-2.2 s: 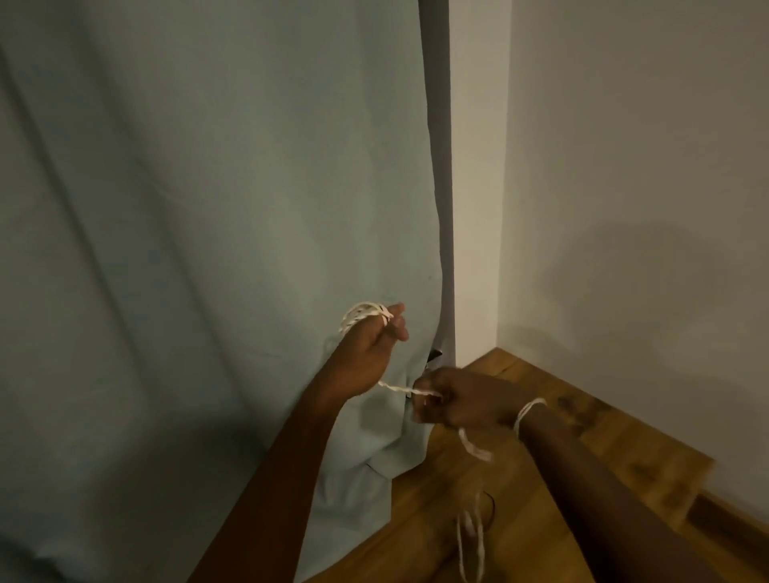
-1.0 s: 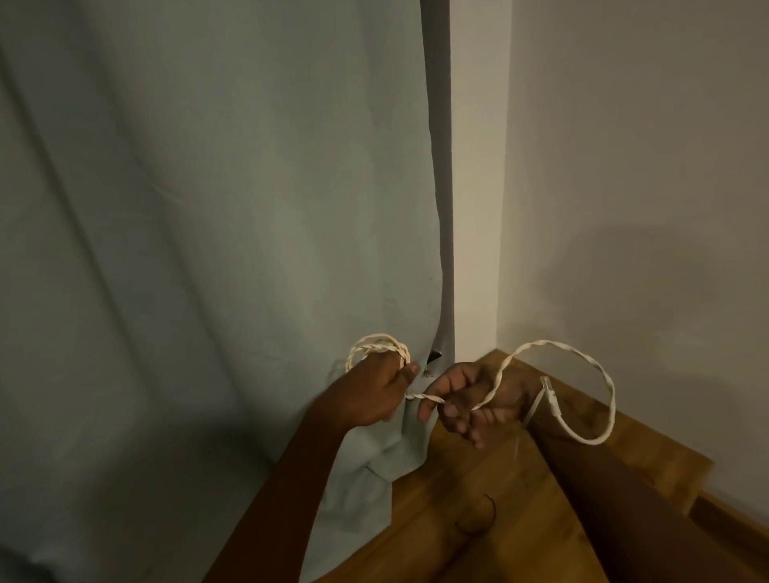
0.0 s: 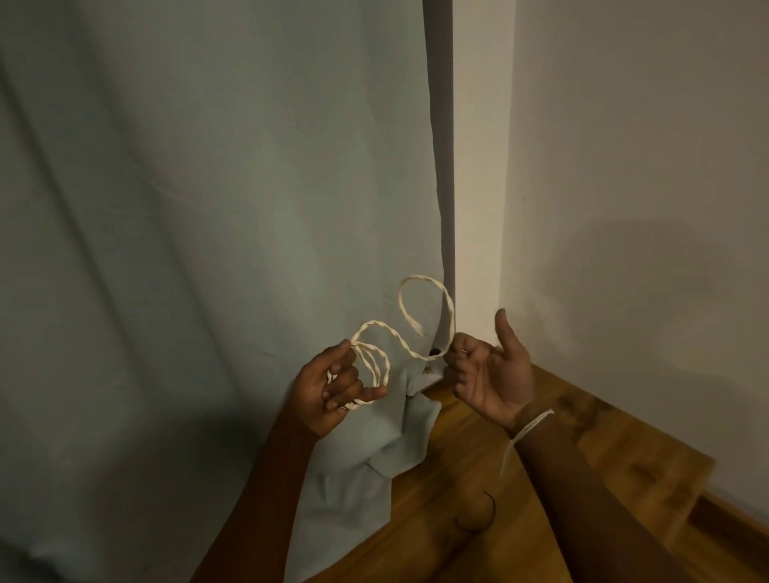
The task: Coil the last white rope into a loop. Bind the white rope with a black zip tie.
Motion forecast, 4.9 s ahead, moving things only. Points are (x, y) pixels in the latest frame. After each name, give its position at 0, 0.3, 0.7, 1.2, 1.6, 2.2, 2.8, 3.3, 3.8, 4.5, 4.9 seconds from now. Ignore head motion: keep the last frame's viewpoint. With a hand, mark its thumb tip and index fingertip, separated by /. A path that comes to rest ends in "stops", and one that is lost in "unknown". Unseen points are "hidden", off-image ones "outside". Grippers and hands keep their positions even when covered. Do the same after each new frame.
white twisted rope: (370, 361) (370, 364) (356, 368) (419, 402) (404, 378) (414, 372) (445, 371) (466, 388) (455, 402) (451, 410) (451, 399)
black zip tie: (488, 524) (488, 524) (488, 524) (488, 524) (488, 524) (488, 524) (488, 524) (488, 524) (488, 524) (474, 448) (465, 400)
left hand: (354, 346)/(339, 374) (351, 345)/(334, 374) (344, 329)/(358, 319) (418, 380)/(437, 405) (399, 355)/(399, 381) (395, 341)/(409, 371) (432, 341)/(452, 373) (455, 356)/(476, 373) (442, 361)/(459, 388) (437, 382)/(446, 401) (431, 370)/(440, 382)
right hand: (490, 313)/(448, 348) (438, 342)/(430, 357) (414, 406)/(404, 408) (452, 322)/(448, 319) (432, 352)/(387, 424) (445, 332)/(404, 347) (455, 339)/(447, 362) (476, 357)/(470, 371) (471, 379)/(455, 383) (489, 500)/(492, 504) (473, 404)/(469, 420)

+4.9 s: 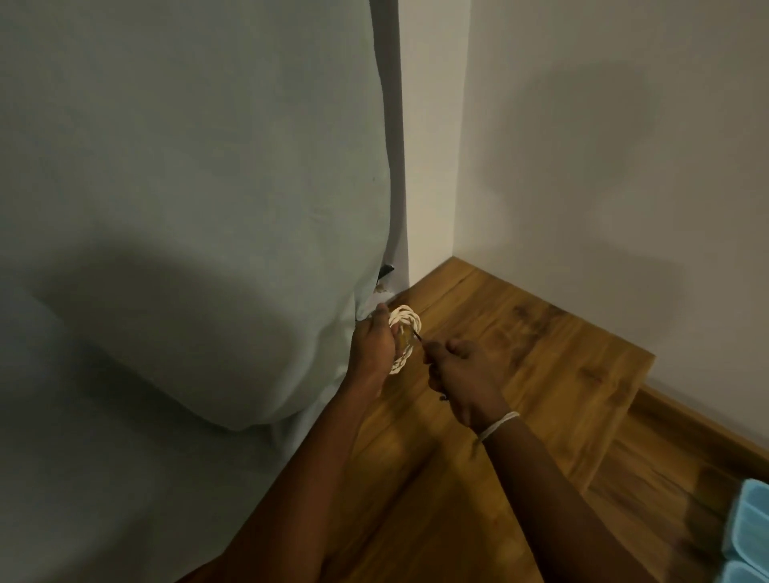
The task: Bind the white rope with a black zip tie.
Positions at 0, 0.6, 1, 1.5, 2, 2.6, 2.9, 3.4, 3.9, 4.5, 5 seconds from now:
white twisted rope: (404, 334) (435, 322) (445, 326) (443, 320) (439, 317) (437, 312) (429, 318) stops
black zip tie: (419, 340) hidden hidden hidden hidden (462, 308) (456, 296) (462, 304) (463, 300) stops
left hand: (378, 303)/(390, 314) (428, 315)/(426, 348) (436, 316)/(433, 347) (432, 305)/(416, 306) (419, 295)/(415, 302) (439, 289)/(442, 285) (444, 289)/(445, 283) (455, 297)/(449, 291) (454, 297)/(450, 294) stops
right hand: (428, 340)/(424, 360) (420, 340)/(411, 338) (428, 341)/(422, 344) (420, 341)/(416, 342) (419, 338)/(414, 340) (482, 285)/(480, 265) (475, 288)/(456, 287) (478, 291)/(461, 290) (475, 297)/(465, 287) (473, 290)/(464, 283) (476, 297)/(463, 289)

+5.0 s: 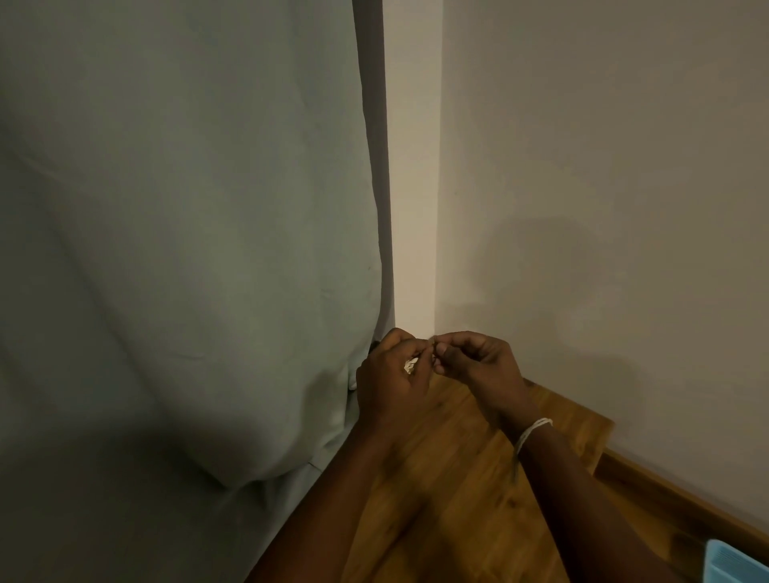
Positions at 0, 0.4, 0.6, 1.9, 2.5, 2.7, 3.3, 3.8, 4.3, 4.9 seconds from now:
white twisted rope: (411, 365) (418, 374) (422, 390) (438, 392) (428, 397) (432, 401) (437, 400) (450, 417) (458, 430) (456, 431)
black zip tie: (433, 344) (441, 345) (442, 343) (460, 367) (432, 367) (429, 369) (433, 373) (448, 380) (463, 390) (464, 393)
left hand: (430, 347)/(426, 347) (438, 346)/(433, 338) (440, 347)/(437, 337) (458, 385)/(446, 379) (414, 365)/(424, 366) (429, 363)/(431, 364) (436, 383)/(437, 363) (451, 386)/(458, 363) (461, 390)/(466, 373) (456, 396)/(460, 379)
right hand: (443, 348)/(435, 343) (449, 342)/(441, 347) (444, 343)/(440, 347) (482, 315)/(468, 335) (459, 342)/(444, 356) (444, 370)/(435, 382) (461, 343)/(450, 346) (458, 394)/(437, 385) (470, 393)/(457, 389) (470, 390)/(464, 391)

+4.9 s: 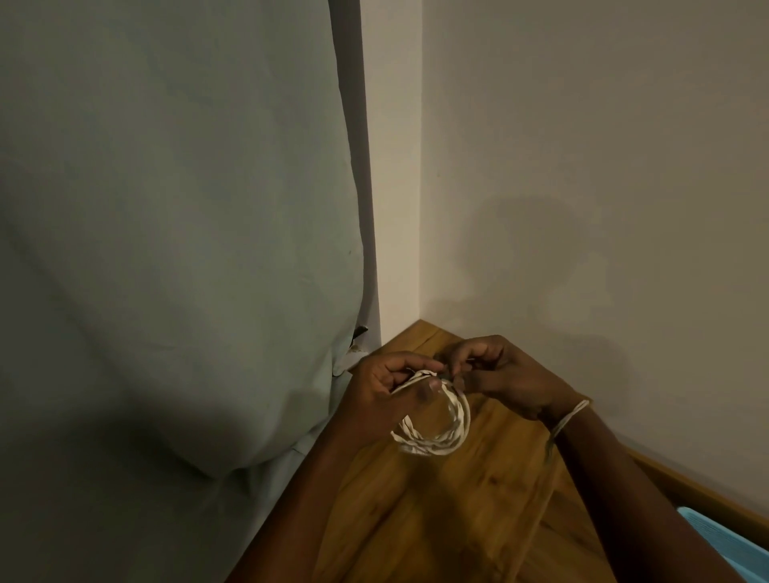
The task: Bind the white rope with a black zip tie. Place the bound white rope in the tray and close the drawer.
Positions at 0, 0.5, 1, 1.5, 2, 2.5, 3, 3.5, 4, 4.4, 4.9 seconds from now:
white twisted rope: (434, 415) (434, 398) (430, 390) (432, 391) (438, 391) (448, 379) (454, 387) (456, 401) (475, 390) (555, 436) outside
black zip tie: (442, 376) (439, 362) (441, 355) (445, 358) (444, 351) (438, 345) (444, 349) (441, 354) (455, 352) (535, 404) outside
left hand: (434, 380)/(438, 363) (430, 367)/(431, 348) (434, 362)/(432, 341) (439, 364)/(438, 342) (436, 360)/(430, 347) (424, 345)/(427, 346) (435, 349)/(437, 339) (441, 357)/(435, 352) (437, 351)/(444, 360) (524, 408)/(523, 411) outside/(765, 508)
right hand: (448, 374)/(442, 374) (448, 371)/(450, 367) (452, 365)/(453, 360) (450, 369)/(448, 361) (452, 351)/(445, 343) (447, 354)/(438, 327) (451, 357)/(440, 332) (449, 362)/(439, 338) (482, 357)/(475, 343) (580, 422)/(568, 391) outside

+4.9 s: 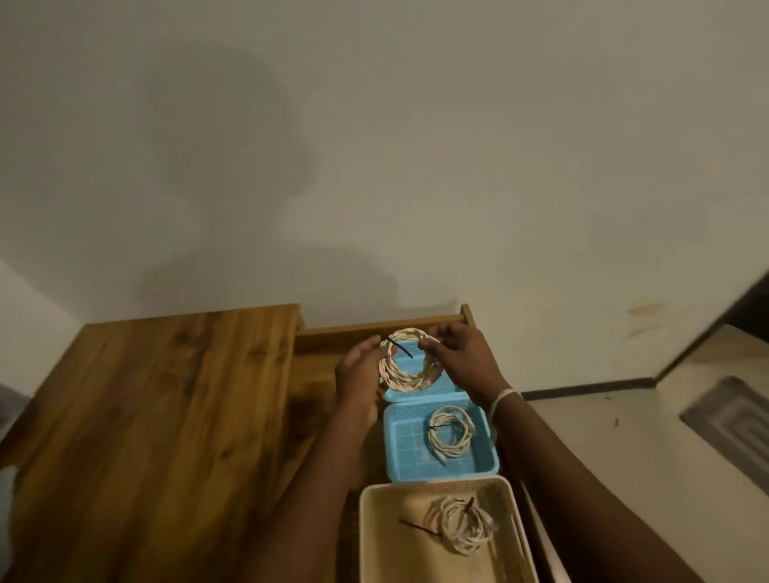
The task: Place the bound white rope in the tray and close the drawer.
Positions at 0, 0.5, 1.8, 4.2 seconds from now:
white twisted rope: (410, 359) (435, 362) (411, 371) hidden
black zip tie: (395, 345) (427, 352) hidden hidden
wooden drawer: (387, 451) (387, 451) (387, 451) (280, 494)
left hand: (388, 349)/(381, 338) (421, 357)/(420, 352) (270, 410)/(273, 404) (228, 488)/(231, 463)
right hand: (423, 344)/(429, 343) (449, 351)/(446, 352) (411, 363)/(413, 366) (261, 492)/(254, 495)

